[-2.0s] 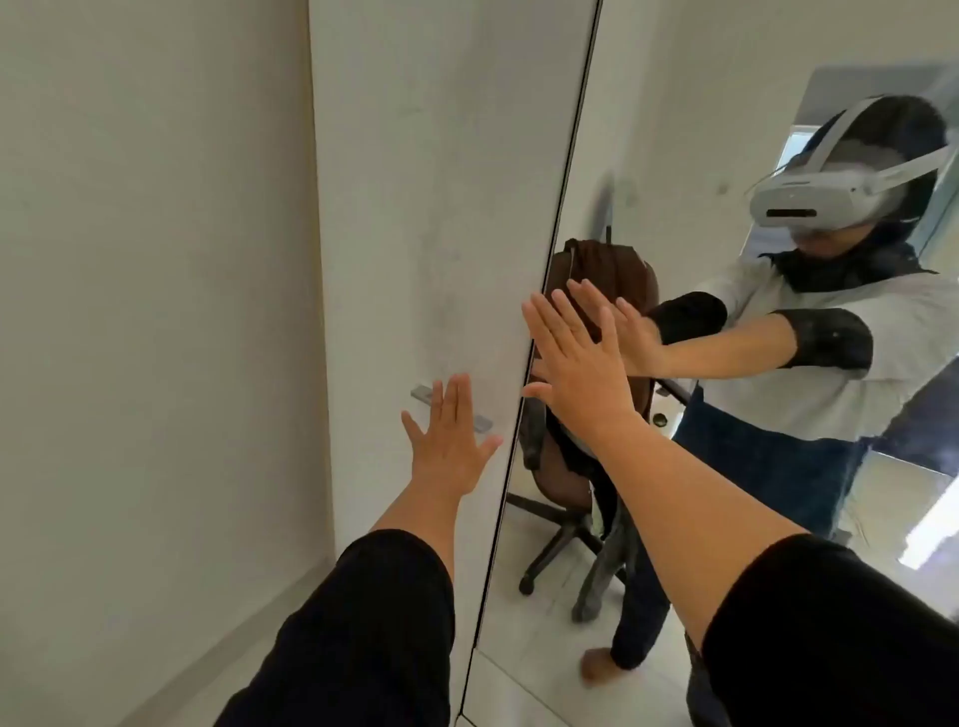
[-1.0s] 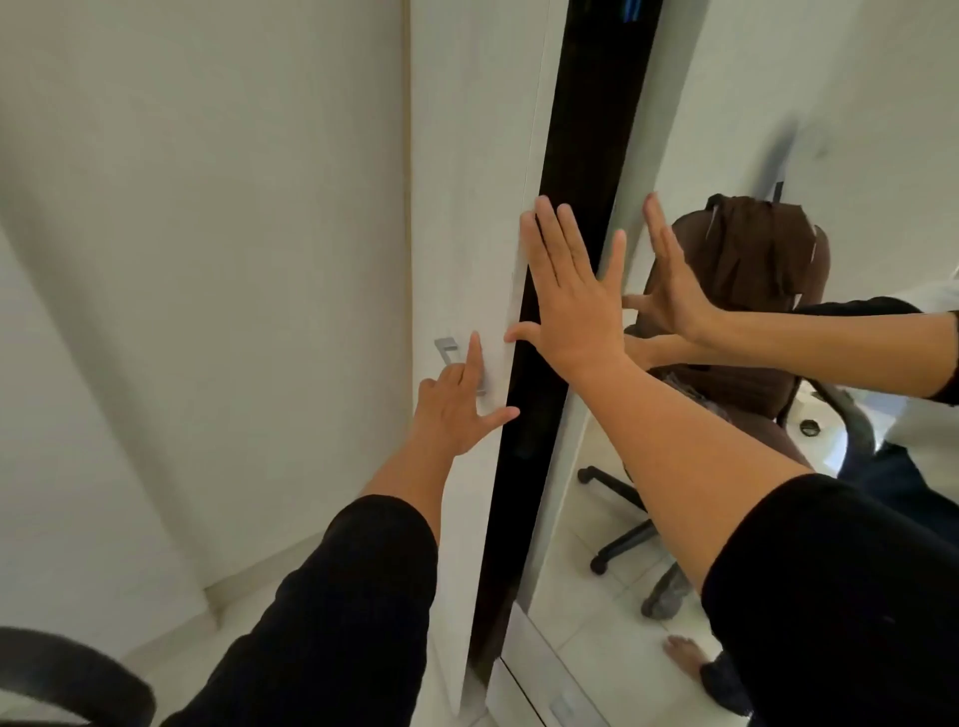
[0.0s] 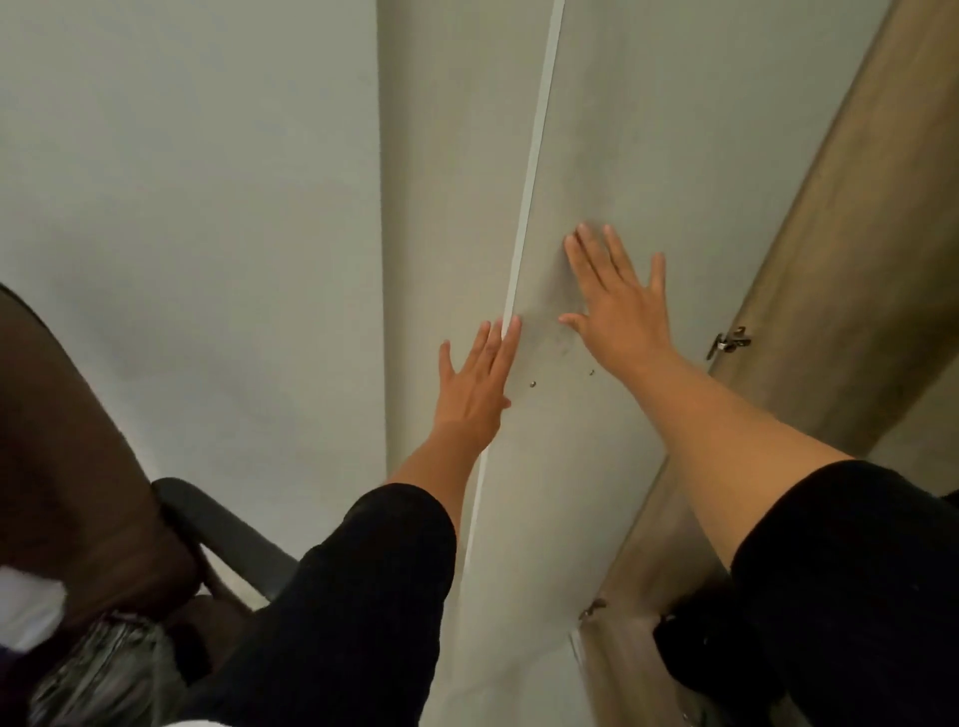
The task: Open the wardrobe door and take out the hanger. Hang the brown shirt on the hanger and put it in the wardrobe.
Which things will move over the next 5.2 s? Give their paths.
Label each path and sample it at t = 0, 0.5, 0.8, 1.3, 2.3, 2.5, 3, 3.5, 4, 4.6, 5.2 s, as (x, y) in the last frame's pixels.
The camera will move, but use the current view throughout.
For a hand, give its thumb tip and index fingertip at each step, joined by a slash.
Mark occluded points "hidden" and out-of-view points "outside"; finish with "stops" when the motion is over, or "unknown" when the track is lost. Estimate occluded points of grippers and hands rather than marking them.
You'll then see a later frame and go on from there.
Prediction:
white wardrobe door: (637, 300) (612, 271) (627, 259) (623, 172) (804, 8) stops
green plastic hanger: outside outside outside outside outside outside outside outside outside (680, 51) (8, 221)
left hand: (504, 392)/(506, 315) (479, 334)/(475, 271) (497, 309)/(484, 254) (562, 272)/(558, 213) outside outside outside outside (874, 47)/outside (576, 134)/(568, 20) outside
right hand: (562, 311)/(576, 231) (540, 265)/(536, 215) (558, 260)/(555, 217) (660, 242)/(668, 200) outside outside outside outside outside (658, 148)/outside (52, 255)/(45, 53)

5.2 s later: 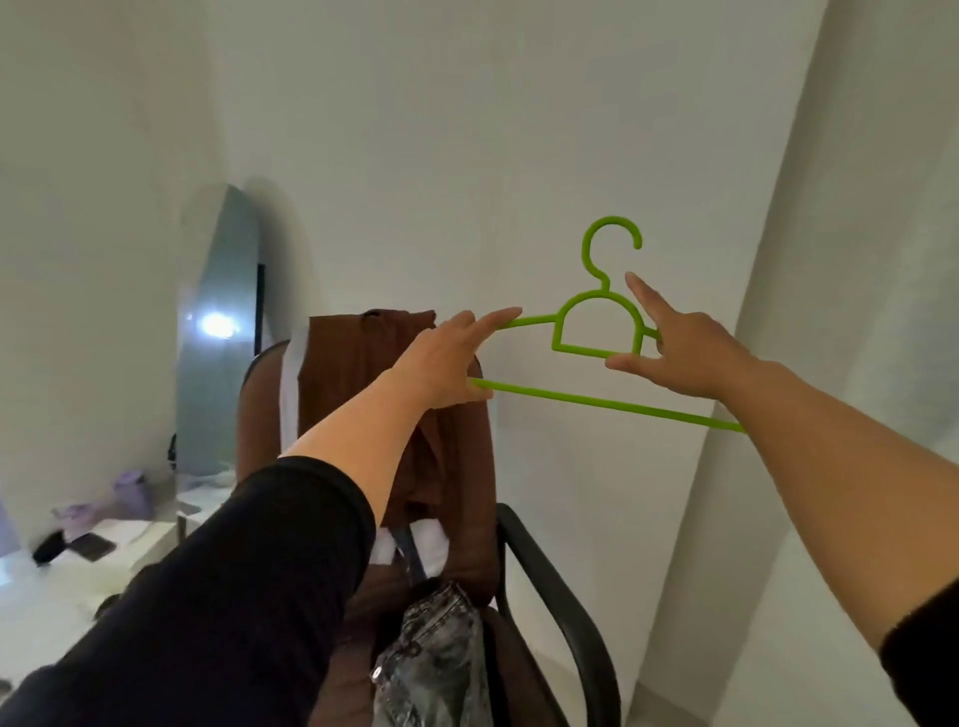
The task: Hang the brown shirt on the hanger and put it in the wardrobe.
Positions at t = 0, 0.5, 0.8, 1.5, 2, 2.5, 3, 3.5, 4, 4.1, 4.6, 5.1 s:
green plastic hanger: (596, 342) (482, 310) (482, 287) (462, 305) (415, 275) (351, 224) (387, 288) (343, 278) (372, 310) (368, 293) (327, 246) (379, 291)
brown long-sleeved shirt: (367, 375) (367, 375) (367, 375) (413, 372) (407, 335) (336, 354) (280, 387) (271, 442) (240, 397) (239, 392) (268, 428) (296, 413)
left hand: (491, 394)/(515, 305) (356, 375)/(357, 321) (394, 349)/(392, 318) (381, 334)/(381, 319) (372, 305)/(378, 291) (338, 319)/(342, 315) (286, 264)/(287, 273) (303, 287)/(312, 298) (286, 266)/(299, 259) (292, 266)/(302, 256) (301, 335)/(297, 314) (288, 265)/(261, 235)
right hand: (603, 358)/(626, 270) (500, 326)/(505, 265) (506, 292)/(487, 258) (468, 320)/(461, 310) (402, 315)/(404, 269) (340, 265)/(341, 258) (369, 336)/(379, 303) (339, 330)/(342, 327) (344, 356)/(357, 338) (332, 347)/(357, 314) (319, 310)/(331, 319) (368, 339)/(387, 355)

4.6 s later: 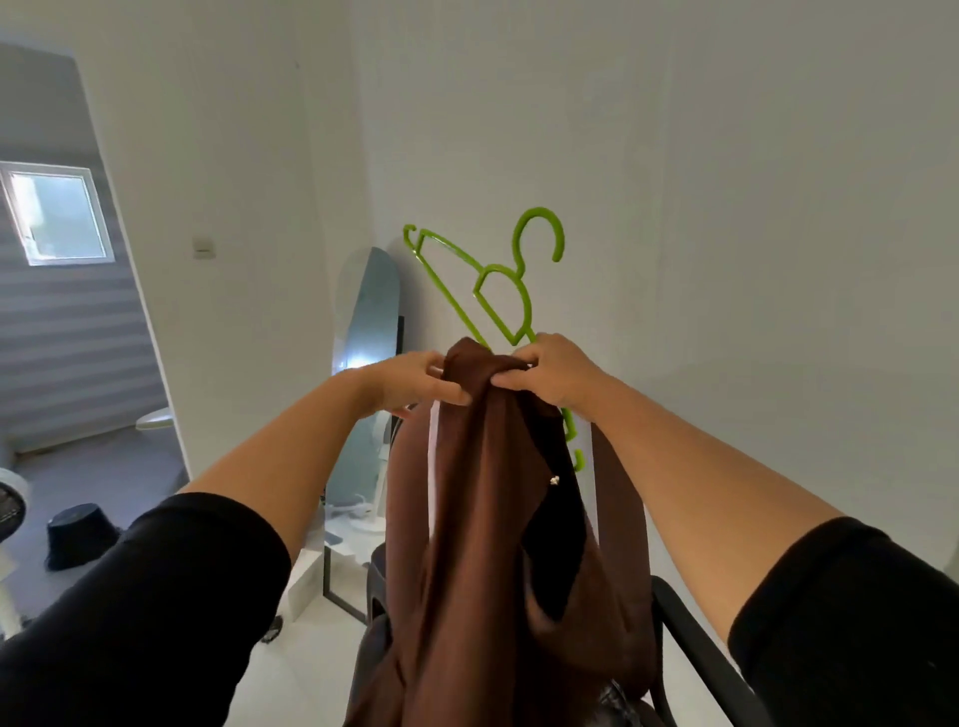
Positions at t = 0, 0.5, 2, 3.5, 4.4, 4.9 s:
green plastic hanger: (499, 312) (545, 353) (606, 347) (521, 298) (513, 266) (531, 274)
brown long-sleeved shirt: (494, 555) (509, 527) (469, 550) (495, 455) (508, 447) (498, 450)
left hand: (470, 404)/(461, 379) (454, 331)/(429, 303) (455, 337)/(459, 363) (519, 223)/(500, 234) (496, 208)/(483, 222) (517, 217)/(504, 231)
right hand: (488, 377)/(501, 387) (534, 405)/(552, 421) (648, 327)/(620, 300) (590, 411)/(601, 396) (603, 344)/(634, 353) (607, 345)/(610, 366)

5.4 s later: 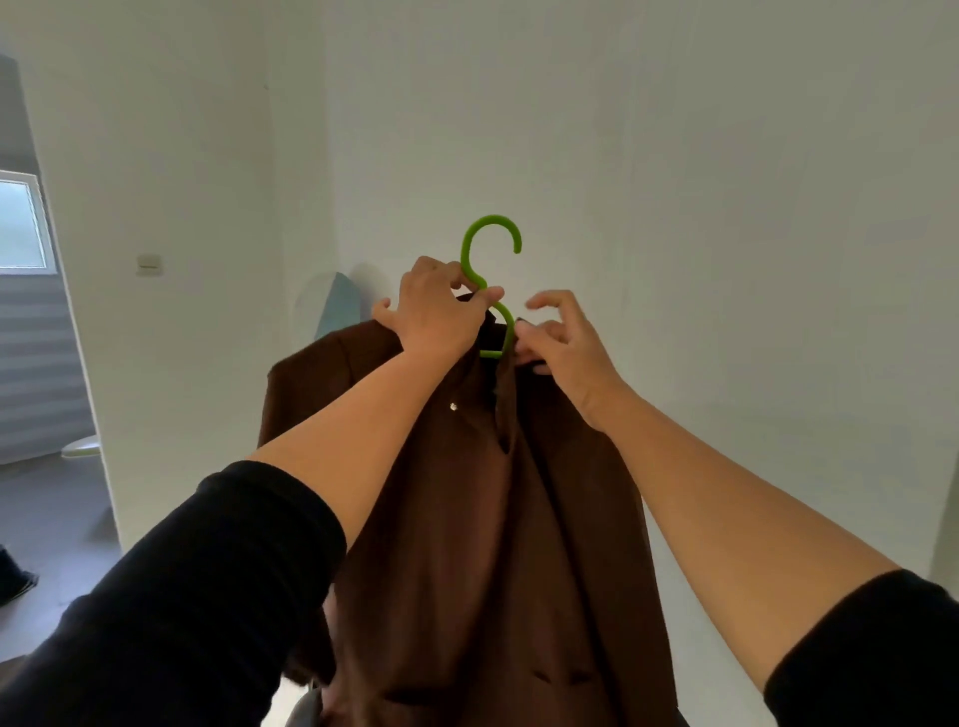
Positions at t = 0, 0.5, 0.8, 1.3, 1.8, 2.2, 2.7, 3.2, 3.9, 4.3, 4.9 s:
green plastic hanger: (491, 337) (487, 360) (479, 371) (471, 362) (501, 350) (568, 342) (932, 279) outside hidden hidden hidden
brown long-sleeved shirt: (487, 540) (488, 555) (461, 567) (470, 561) (484, 548) (549, 568) (808, 622) outside outside hidden hidden
left hand: (497, 280)/(477, 288) (484, 298)/(464, 307) (506, 309)/(477, 316) (493, 303)/(466, 308) (463, 344)/(459, 343) (517, 330)/(522, 332) (753, 344)/(758, 221) outside outside unknown
right hand: (517, 324)/(518, 313) (577, 373)/(578, 382) (536, 366)/(539, 379) (538, 354)/(534, 358) (577, 347)/(573, 353) (587, 387)/(577, 313) outside outside unknown

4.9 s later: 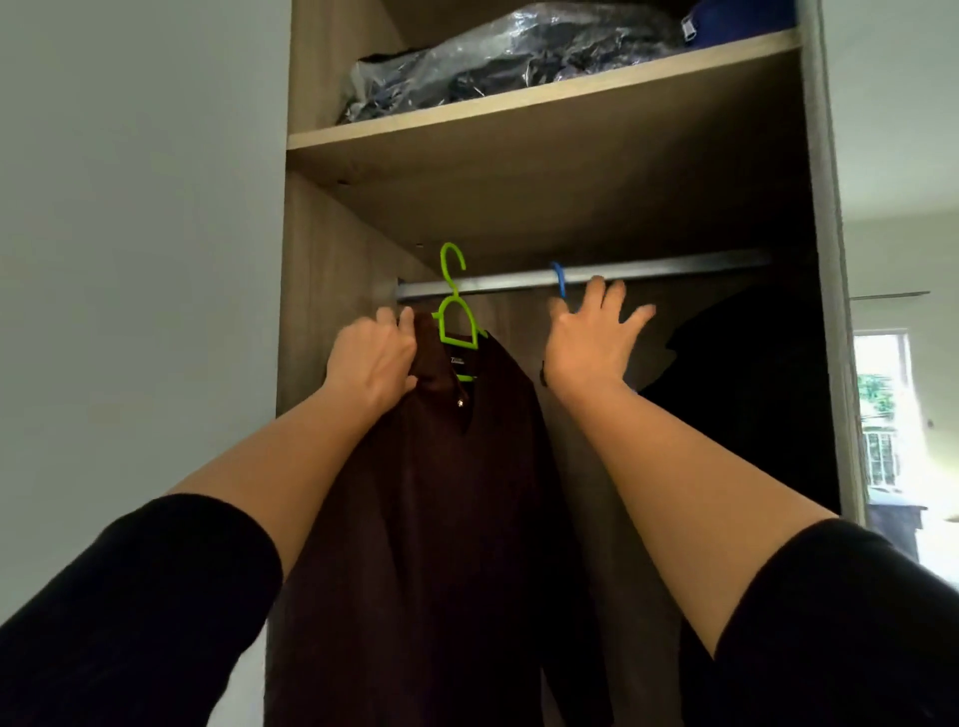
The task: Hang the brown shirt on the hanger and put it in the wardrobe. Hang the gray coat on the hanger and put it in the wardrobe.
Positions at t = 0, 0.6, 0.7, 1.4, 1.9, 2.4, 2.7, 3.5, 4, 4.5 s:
green plastic hanger: (457, 330) (476, 347) (478, 349) (470, 353) (470, 353) (470, 353) hidden hidden hidden hidden
brown long-sleeved shirt: (427, 540) (446, 518) (443, 526) (456, 607) (456, 607) (456, 607) (456, 607) hidden hidden hidden
blue plastic hanger: (560, 300) (539, 326) (520, 336) (352, 434) (252, 502) hidden hidden hidden hidden hidden
left hand: (417, 371)/(404, 298) (447, 385)/(433, 339) (460, 349)/(437, 340) (396, 292)/(415, 323) (277, 319)/(302, 355) unknown
right hand: (568, 334)/(562, 304) (542, 336)/(537, 343) (515, 346)/(499, 350) (438, 410)/(452, 399) (339, 476)/(358, 528) outside unknown

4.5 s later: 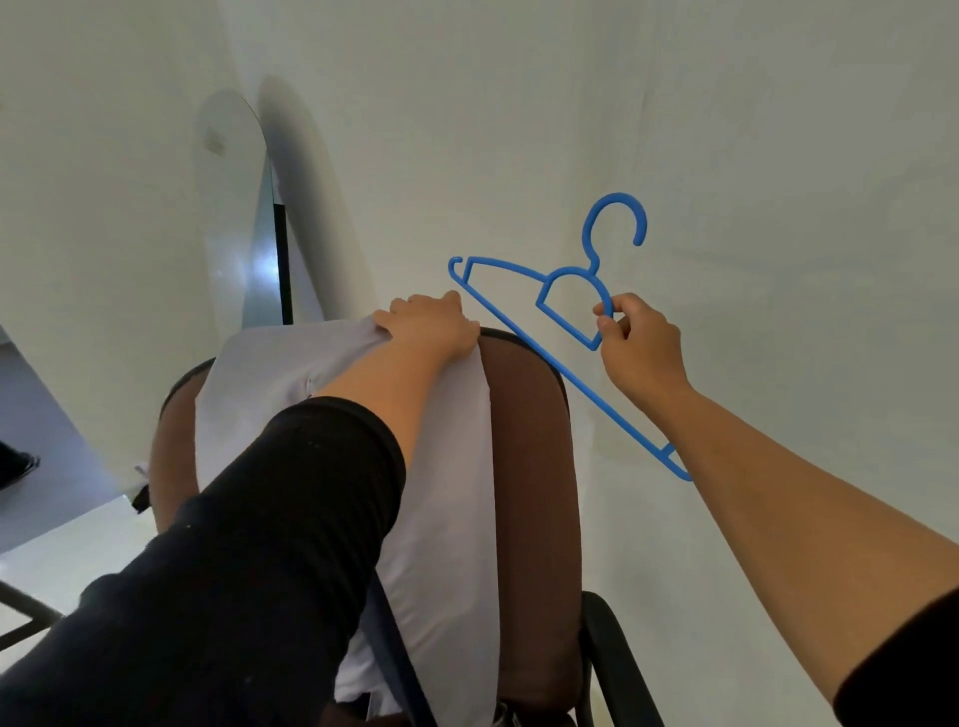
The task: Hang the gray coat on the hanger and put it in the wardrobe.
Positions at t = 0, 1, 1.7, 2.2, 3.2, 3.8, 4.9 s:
blue plastic hanger: (572, 318) (579, 299) hidden hidden (531, 703) hidden hidden
gray coat with dark stripes: (420, 510) outside hidden hidden hidden hidden hidden
left hand: (467, 321)/(448, 318) (75, 224)/(105, 229) unknown
right hand: (606, 310)/(597, 308) (685, 233)/(667, 289) unknown

